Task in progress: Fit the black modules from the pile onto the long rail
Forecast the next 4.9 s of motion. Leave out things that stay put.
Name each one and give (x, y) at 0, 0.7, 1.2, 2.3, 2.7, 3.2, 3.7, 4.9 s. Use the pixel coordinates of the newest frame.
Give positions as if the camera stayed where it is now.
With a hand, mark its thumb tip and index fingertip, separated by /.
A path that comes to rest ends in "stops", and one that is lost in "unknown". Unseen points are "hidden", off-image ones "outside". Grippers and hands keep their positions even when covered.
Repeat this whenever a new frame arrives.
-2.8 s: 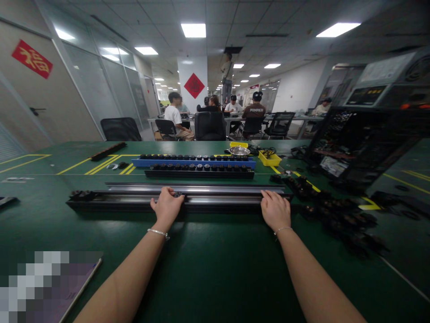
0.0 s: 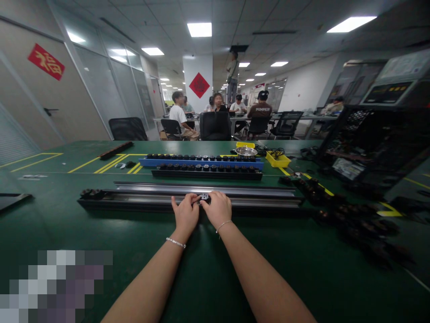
black socket module: (204, 197) (208, 197) (210, 197) (218, 197) (221, 198) (225, 197) (228, 197) (237, 198)
right hand: (203, 201)/(207, 197) (207, 200)/(211, 197) (209, 199)/(213, 196) (217, 200)/(220, 197) (221, 200)/(223, 198) (225, 200)/(227, 198) (228, 200)/(230, 198) (236, 200)/(238, 198)

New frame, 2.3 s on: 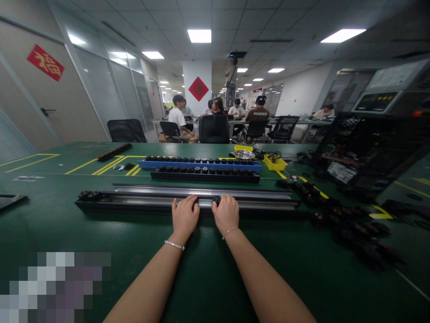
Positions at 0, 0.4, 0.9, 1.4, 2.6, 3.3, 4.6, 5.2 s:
black socket module: (216, 199) (220, 200) (224, 200) (227, 200) (235, 201) (242, 201) (250, 201) (255, 201)
right hand: (216, 202)/(219, 199) (219, 202)/(222, 200) (223, 203)/(226, 200) (226, 203)/(229, 201) (235, 202)/(237, 201) (241, 203)/(243, 201) (249, 203)/(250, 201) (253, 203)/(255, 201)

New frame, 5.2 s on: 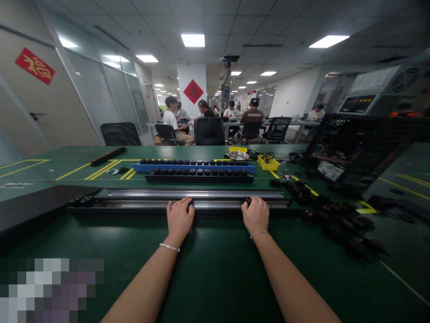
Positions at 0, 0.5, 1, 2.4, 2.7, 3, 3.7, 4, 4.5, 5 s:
black socket module: (248, 201) (251, 201) (254, 201) (264, 201) (268, 202) (273, 202) (282, 202) (284, 203) (291, 203) (294, 203)
right hand: (246, 203)/(248, 201) (249, 203)/(251, 201) (252, 203)/(254, 201) (263, 204)/(265, 200) (267, 204)/(268, 201) (271, 204)/(273, 200) (281, 204)/(283, 200) (282, 203)/(285, 200) (287, 203)/(288, 200) (291, 203)/(292, 200)

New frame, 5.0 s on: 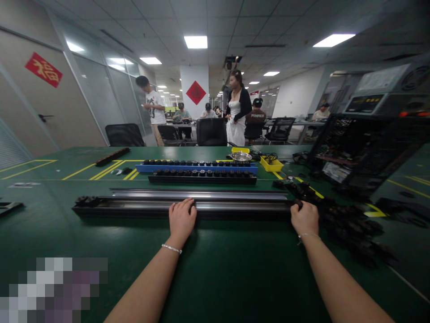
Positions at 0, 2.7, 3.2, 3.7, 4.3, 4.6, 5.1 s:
black socket module: (93, 201) (93, 201) (86, 207) (92, 206) (93, 206) (96, 207) (101, 207)
left hand: (193, 207)/(196, 201) (177, 206)/(179, 204) (95, 206)/(86, 201) (98, 205)/(92, 203) (102, 205)/(91, 205) (104, 205)/(93, 205) (108, 203)/(95, 203)

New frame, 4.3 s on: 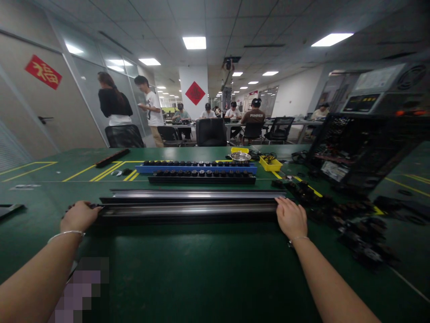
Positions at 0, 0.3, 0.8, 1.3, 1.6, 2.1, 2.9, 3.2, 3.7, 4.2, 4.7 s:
black socket module: (93, 207) (97, 207) (101, 208) (108, 209) (112, 208) (121, 208) (133, 208) (138, 207) (141, 208) (149, 208) (156, 207)
left hand: (102, 206)/(91, 206) (105, 206)/(94, 206) (108, 204)/(95, 204) (114, 203)/(100, 203) (118, 203)/(106, 203) (125, 203)/(114, 202) (139, 204)/(128, 201) (143, 203)/(132, 201) (146, 204)/(135, 201) (155, 204)/(144, 201) (160, 205)/(151, 200)

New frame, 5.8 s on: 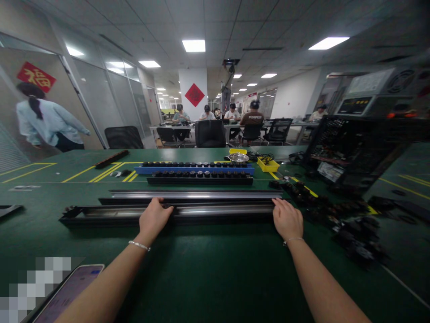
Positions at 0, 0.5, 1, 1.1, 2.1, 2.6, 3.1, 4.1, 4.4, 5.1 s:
black socket module: (166, 207) (170, 207) (174, 207) (174, 207) (184, 207) (187, 207) (191, 207) (199, 206) (201, 206) (207, 208)
left hand: (172, 206)/(162, 200) (175, 206)/(166, 200) (178, 206)/(169, 200) (179, 206)/(169, 200) (188, 206)/(178, 200) (192, 206)/(183, 200) (195, 206)/(186, 199) (202, 205)/(194, 198) (204, 205)/(197, 199) (202, 203)/(200, 204)
right hand: (277, 207)/(272, 199) (277, 206)/(272, 200) (277, 208)/(273, 200) (278, 208)/(273, 200) (278, 208)/(273, 200) (278, 208)/(273, 201) (279, 209)/(274, 201) (278, 209)/(274, 201) (262, 208)/(259, 200) (205, 209)/(208, 204)

